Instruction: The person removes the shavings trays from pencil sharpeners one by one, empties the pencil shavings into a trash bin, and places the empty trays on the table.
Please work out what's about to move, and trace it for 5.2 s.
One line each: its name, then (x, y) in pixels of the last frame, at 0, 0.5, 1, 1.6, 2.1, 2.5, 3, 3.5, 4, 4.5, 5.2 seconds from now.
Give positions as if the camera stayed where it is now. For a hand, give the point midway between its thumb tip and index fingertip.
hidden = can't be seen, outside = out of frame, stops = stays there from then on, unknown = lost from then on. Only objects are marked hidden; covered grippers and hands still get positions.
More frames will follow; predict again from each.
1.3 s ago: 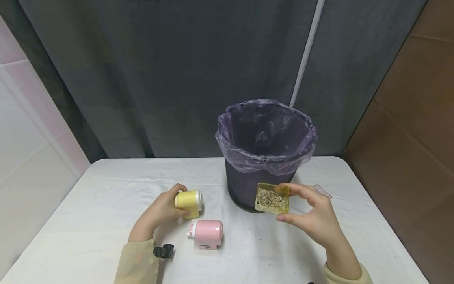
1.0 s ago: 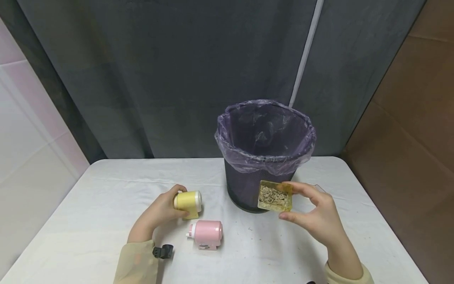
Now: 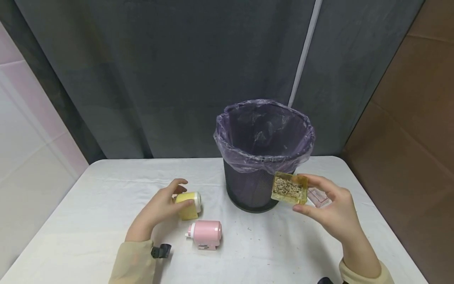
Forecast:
translucent yellow shavings tray: (289, 189) (297, 177) (302, 163) (304, 148) (302, 141) (302, 139) (301, 134) (299, 129) (298, 126) stops
left hand: (182, 191) (188, 167) (199, 155) (214, 146) (221, 147) stops
right hand: (286, 194) (293, 182) (298, 168) (298, 153) (298, 146) (297, 144) (297, 139) (294, 132) (293, 128) stops

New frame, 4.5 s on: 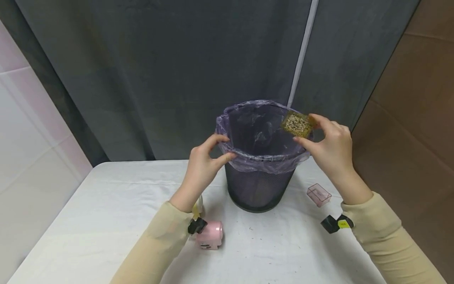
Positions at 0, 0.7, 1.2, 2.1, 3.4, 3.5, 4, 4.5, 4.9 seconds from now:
translucent yellow shavings tray: (298, 125) (298, 125) (297, 125) (293, 126) (289, 126) (289, 126) stops
right hand: (292, 128) (291, 127) (290, 127) (288, 127) (286, 126) (285, 126) (283, 125) stops

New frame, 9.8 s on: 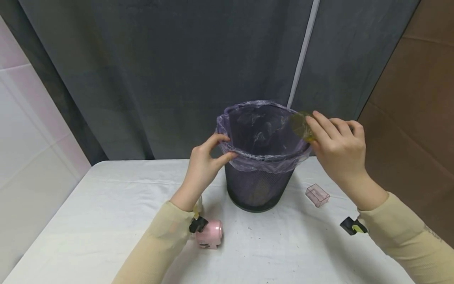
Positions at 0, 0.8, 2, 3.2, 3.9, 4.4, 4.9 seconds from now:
translucent yellow shavings tray: (304, 127) (332, 128) (343, 146) (346, 169) (348, 180) (348, 186) (345, 192)
right hand: (301, 125) (325, 129) (335, 150) (340, 171) (341, 182) (341, 189) (337, 196)

